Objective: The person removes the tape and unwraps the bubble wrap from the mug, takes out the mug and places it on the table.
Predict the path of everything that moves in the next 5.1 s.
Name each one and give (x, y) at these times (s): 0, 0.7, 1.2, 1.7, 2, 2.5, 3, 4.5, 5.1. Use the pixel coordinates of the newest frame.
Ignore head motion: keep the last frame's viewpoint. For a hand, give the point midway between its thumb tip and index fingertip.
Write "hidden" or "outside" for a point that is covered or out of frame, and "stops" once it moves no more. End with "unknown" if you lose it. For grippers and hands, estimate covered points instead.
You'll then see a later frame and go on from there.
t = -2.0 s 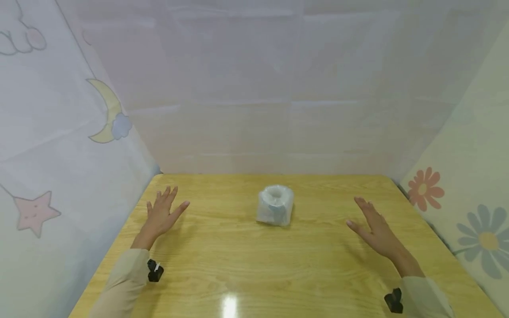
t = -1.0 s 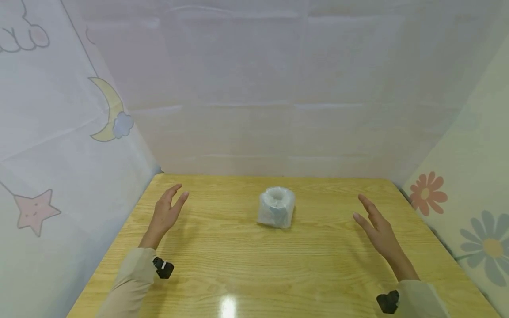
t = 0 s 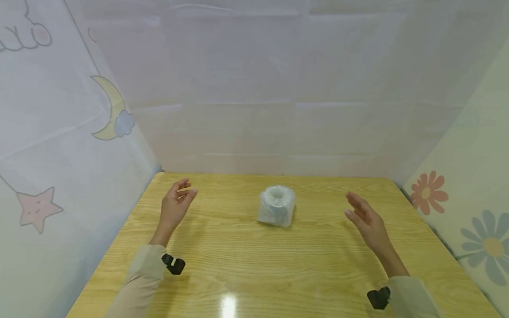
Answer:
left hand: (197, 186) (204, 189) (214, 190) (221, 192) (225, 194) (232, 197) (240, 202) (257, 212) (260, 216)
right hand: (355, 204) (343, 201) (338, 198) (330, 198) (326, 198) (321, 198) (314, 198) (301, 199) (299, 199)

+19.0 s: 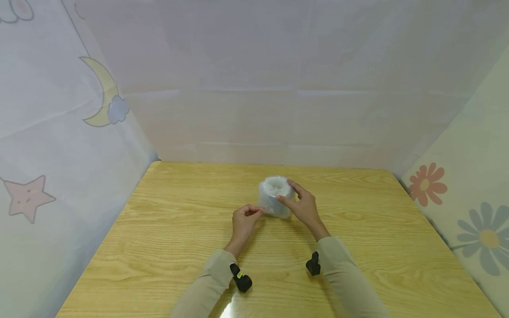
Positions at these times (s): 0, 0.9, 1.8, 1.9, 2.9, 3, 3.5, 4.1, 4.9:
left hand: (269, 211) (269, 210) (274, 213) (275, 214) (279, 217) (279, 217) (272, 215) (269, 216) (268, 198)

